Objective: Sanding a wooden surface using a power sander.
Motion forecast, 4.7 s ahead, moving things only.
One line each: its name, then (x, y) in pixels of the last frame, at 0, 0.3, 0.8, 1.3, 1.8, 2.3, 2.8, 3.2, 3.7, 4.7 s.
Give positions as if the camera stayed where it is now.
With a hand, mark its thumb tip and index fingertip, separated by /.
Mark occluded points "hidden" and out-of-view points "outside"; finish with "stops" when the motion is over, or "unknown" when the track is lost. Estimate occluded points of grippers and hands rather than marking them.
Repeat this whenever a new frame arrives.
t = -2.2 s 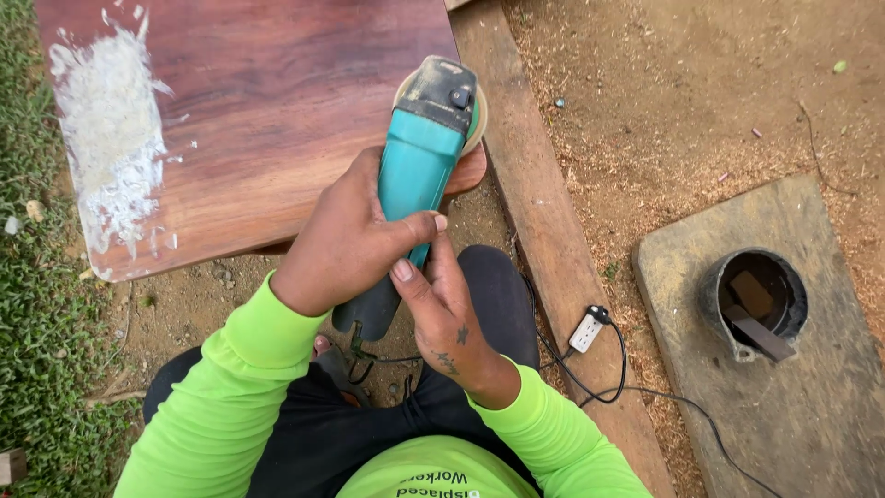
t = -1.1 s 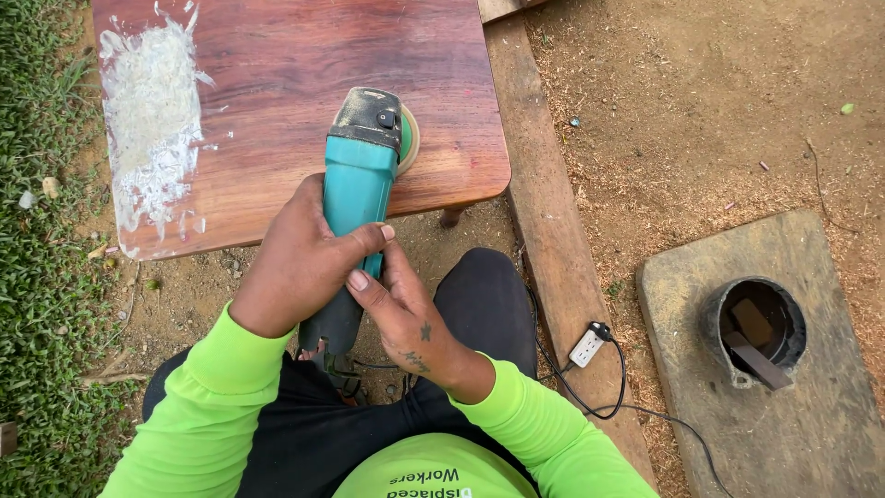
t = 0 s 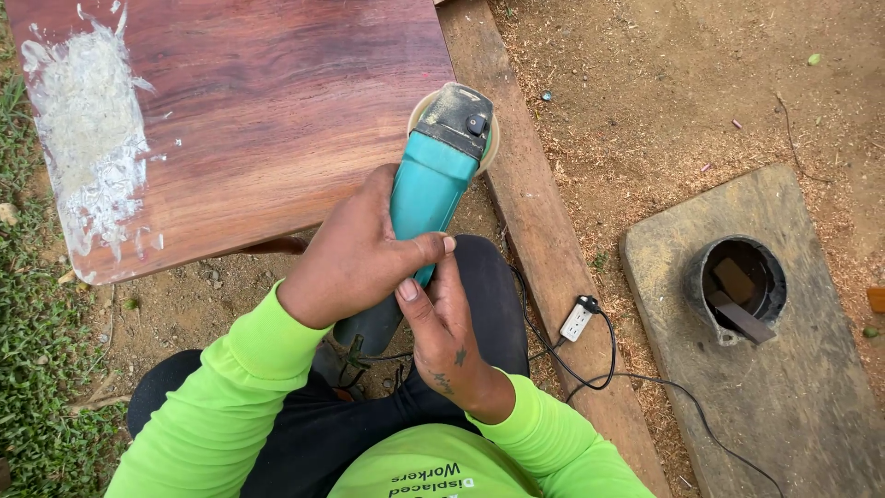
left hand: (440, 242)/(417, 190) (381, 239)/(350, 182) (353, 265)/(325, 218) (310, 266)/(271, 212) (188, 289)/(126, 254) (116, 294)/(73, 275) (74, 315)/(8, 316) (85, 316)/(11, 307) (97, 309)/(24, 297) (101, 305)/(47, 294)
right hand: (406, 280)/(412, 222) (352, 285)/(346, 231) (324, 311)/(316, 259) (293, 345)/(300, 228) (184, 401)/(175, 277) (149, 416)/(141, 300) (480, 225)/(517, 177) (507, 214)/(519, 163) (512, 210)/(521, 161) (504, 212)/(507, 164)

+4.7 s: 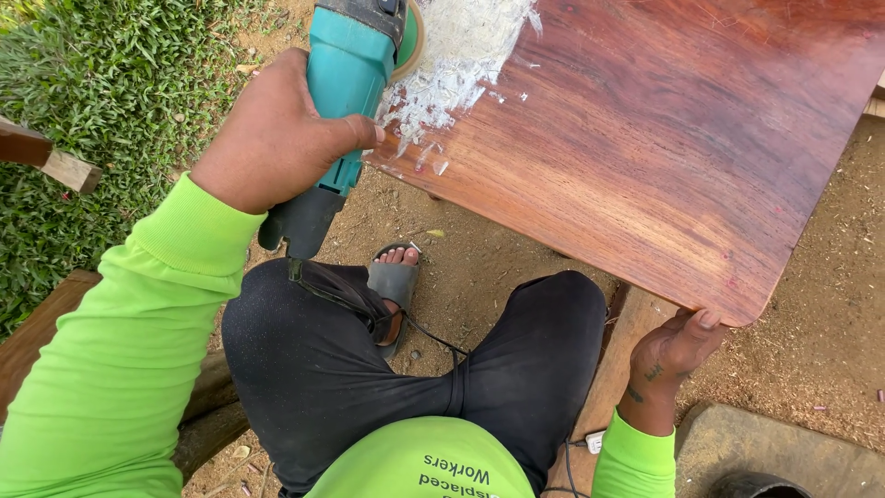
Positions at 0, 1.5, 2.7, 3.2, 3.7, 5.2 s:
left hand: (372, 134)/(334, 88) (367, 117)/(326, 70) (428, 136)/(390, 87) (447, 139)/(416, 86) (370, 117)/(339, 78) (384, 135)/(358, 90)

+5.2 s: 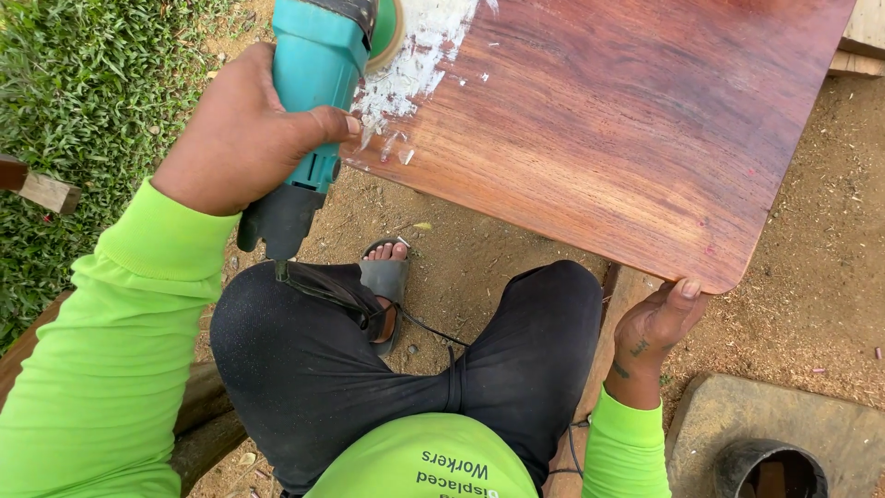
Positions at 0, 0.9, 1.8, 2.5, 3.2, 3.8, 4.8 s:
left hand: (348, 129)/(319, 86) (326, 137)/(291, 93) (362, 153)/(326, 101) (346, 146)/(311, 100) (340, 135)/(297, 91) (342, 142)/(295, 100) (346, 128)/(306, 91)
right hand: (695, 284)/(718, 244) (693, 282)/(714, 244) (693, 279)/(710, 236) (692, 277)/(719, 236) (689, 262)/(715, 221) (685, 258)/(708, 217) (685, 264)/(705, 223)

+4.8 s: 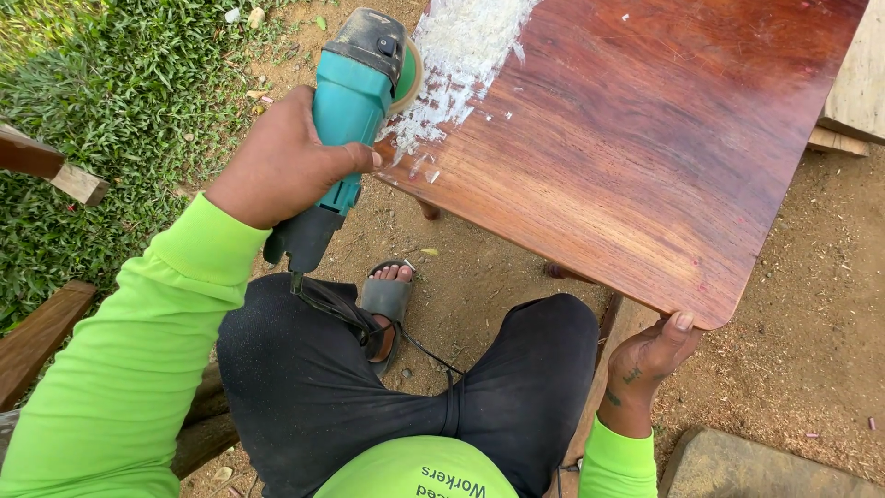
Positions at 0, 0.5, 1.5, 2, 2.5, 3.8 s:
left hand: (373, 160)/(340, 122) (381, 162)/(352, 126) (465, 214)/(441, 165) (370, 138)/(343, 94) (370, 143)/(318, 114) (355, 122)/(342, 109)
right hand: (687, 317)/(707, 278) (689, 320)/(707, 282) (689, 322)/(703, 287) (680, 387)/(689, 352) (329, 245)/(369, 154) (296, 165)/(333, 118)

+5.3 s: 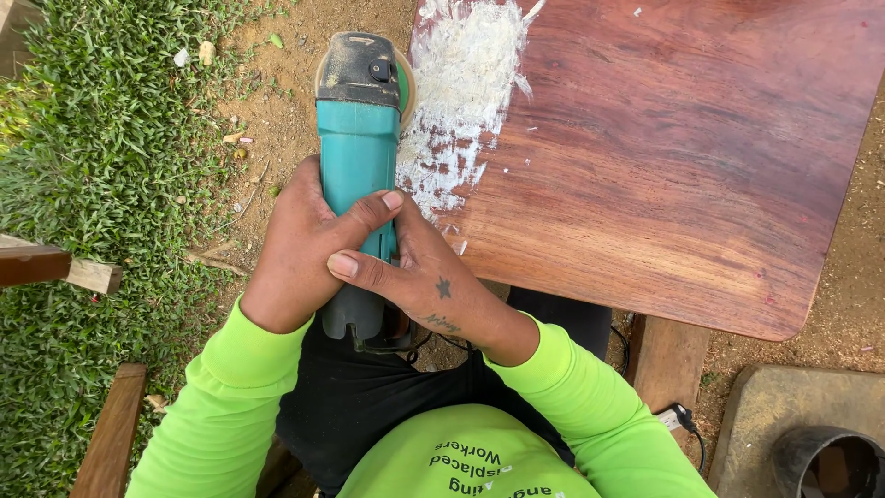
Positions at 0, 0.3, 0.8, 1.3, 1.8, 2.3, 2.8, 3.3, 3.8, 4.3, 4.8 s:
left hand: (390, 197)/(365, 176) (395, 199)/(369, 180) (441, 200)/(409, 178) (523, 206)/(490, 174) (594, 222)/(554, 189) (659, 239)/(611, 207) (715, 258)/(660, 224) (775, 295)/(722, 246) (747, 264)/(700, 217) (565, 229)/(527, 185) (479, 227)/(451, 197)
right hand: (342, 261)/(347, 197) (346, 260)/(353, 199) (387, 255)/(391, 190) (469, 256)/(469, 184) (538, 264)/(536, 193) (603, 276)/(594, 209) (661, 289)/(644, 229) (718, 311)/(699, 249) (679, 297)/(669, 228) (512, 291)/(508, 202) (430, 290)/(433, 208)

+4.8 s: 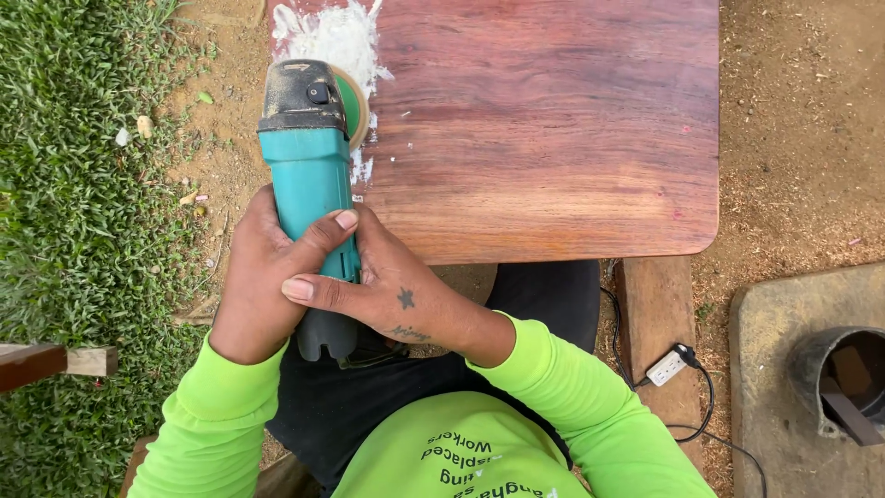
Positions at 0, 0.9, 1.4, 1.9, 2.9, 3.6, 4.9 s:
left hand: (344, 217)/(324, 198) (346, 216)/(322, 199) (380, 212)/(356, 187) (443, 212)/(421, 180) (542, 213)/(500, 186) (365, 226)/(345, 201) (349, 236)/(332, 213)
right hand: (292, 286)/(305, 213) (299, 285)/(309, 221) (329, 276)/(339, 208) (393, 268)/(396, 200) (489, 262)/(487, 197) (315, 300)/(321, 220) (297, 305)/(307, 227)

